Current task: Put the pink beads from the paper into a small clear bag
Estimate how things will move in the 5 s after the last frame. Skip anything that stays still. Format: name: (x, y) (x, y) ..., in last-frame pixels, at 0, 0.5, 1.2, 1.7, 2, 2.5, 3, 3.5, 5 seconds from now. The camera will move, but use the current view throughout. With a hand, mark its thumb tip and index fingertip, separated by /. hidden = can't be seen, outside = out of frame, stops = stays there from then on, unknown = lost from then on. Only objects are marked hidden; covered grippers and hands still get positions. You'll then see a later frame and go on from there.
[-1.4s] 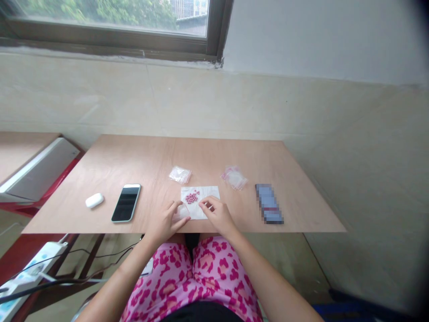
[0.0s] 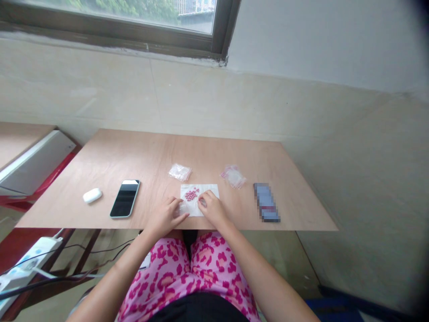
small clear plastic bag: (183, 207) (183, 208) (181, 206) (182, 207) (182, 207) (182, 208) (183, 209) (182, 209) (171, 203)
left hand: (187, 214)/(185, 205) (187, 213)/(186, 202) (185, 211)/(183, 201) (186, 213)/(184, 202) (186, 213)/(184, 202) (187, 214)/(185, 203) (187, 215)/(185, 203) (188, 215)/(185, 203) (168, 192)/(181, 196)
right hand: (200, 202)/(198, 202) (192, 203)/(191, 203) (195, 207)/(188, 200) (196, 206)/(193, 202) (196, 206)/(193, 206) (196, 203)/(194, 204) (201, 199)/(198, 195) (200, 203)/(197, 199) (194, 207)/(188, 203)

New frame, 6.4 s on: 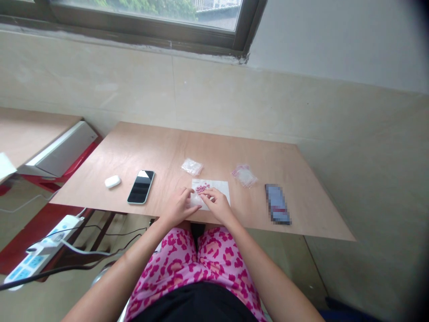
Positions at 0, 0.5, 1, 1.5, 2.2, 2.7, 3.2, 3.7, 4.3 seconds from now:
small clear plastic bag: (195, 200) (188, 194) (181, 199) (181, 199) (195, 201) (195, 206) (193, 204) (193, 197) (192, 197)
left hand: (199, 206)/(196, 195) (194, 197)/(185, 193) (189, 190)/(179, 194) (191, 192)/(181, 194) (202, 208)/(197, 200) (194, 194)/(195, 193) (188, 192)/(194, 192) (198, 205)/(196, 188) (196, 204)/(195, 190)
right hand: (202, 196)/(199, 196) (204, 202)/(199, 196) (204, 203)/(203, 201) (208, 206)/(207, 207) (203, 199)/(200, 200) (203, 200)/(202, 203) (201, 200)/(200, 205) (198, 202)/(192, 201) (207, 201)/(202, 191)

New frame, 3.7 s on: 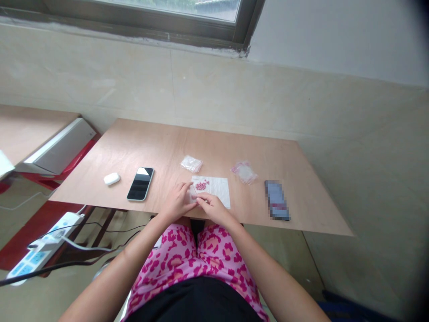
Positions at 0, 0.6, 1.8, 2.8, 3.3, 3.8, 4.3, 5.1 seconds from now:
small clear plastic bag: (192, 194) (192, 194) (193, 196) (200, 186) (200, 189) (200, 189) (200, 188) (193, 197)
left hand: (197, 201)/(195, 185) (195, 201)/(194, 187) (196, 203)/(196, 190) (186, 184)/(190, 181) (191, 188)/(191, 189) (193, 192)/(192, 187) (194, 195)/(193, 187) (199, 205)/(198, 184)
right hand: (197, 199)/(191, 198) (207, 198)/(201, 188) (208, 193)/(205, 193) (210, 187)/(210, 191) (211, 188)/(211, 192) (211, 189)/(211, 192) (211, 189)/(210, 192) (199, 197)/(197, 200)

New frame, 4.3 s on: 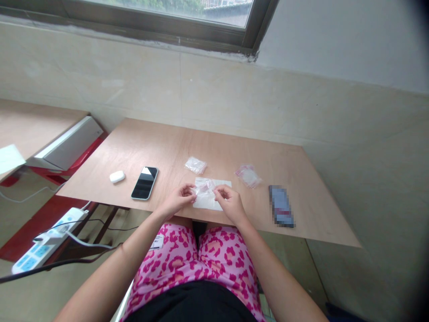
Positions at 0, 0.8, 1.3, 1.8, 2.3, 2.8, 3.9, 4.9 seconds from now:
small clear plastic bag: (204, 190) (197, 198) (195, 197) (196, 200) (198, 200) (197, 198) (198, 208) (202, 215)
left hand: (198, 196)/(197, 188) (202, 206)/(202, 186) (198, 204)/(198, 189) (202, 210)/(201, 191) (202, 208)/(200, 189) (203, 207)/(199, 185) (203, 197)/(203, 200) (205, 206)/(203, 209)
right hand: (215, 191)/(214, 194) (203, 198)/(201, 201) (212, 197)/(207, 191) (212, 196)/(208, 196) (202, 197)/(200, 197) (206, 198)/(202, 199) (207, 199)/(207, 202) (207, 207)/(206, 210)

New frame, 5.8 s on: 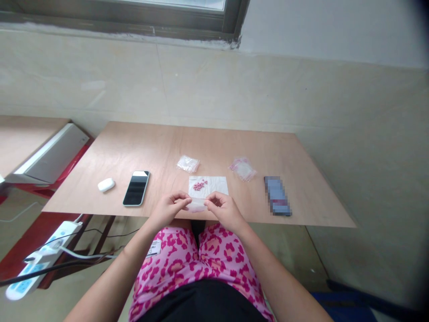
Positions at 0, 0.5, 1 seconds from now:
small clear plastic bag: (196, 206) (193, 209) (199, 216)
left hand: (192, 200)/(191, 202) (190, 198)/(189, 201) (201, 214)/(199, 207)
right hand: (205, 202)/(206, 205) (200, 217)/(202, 219) (205, 210)/(210, 217)

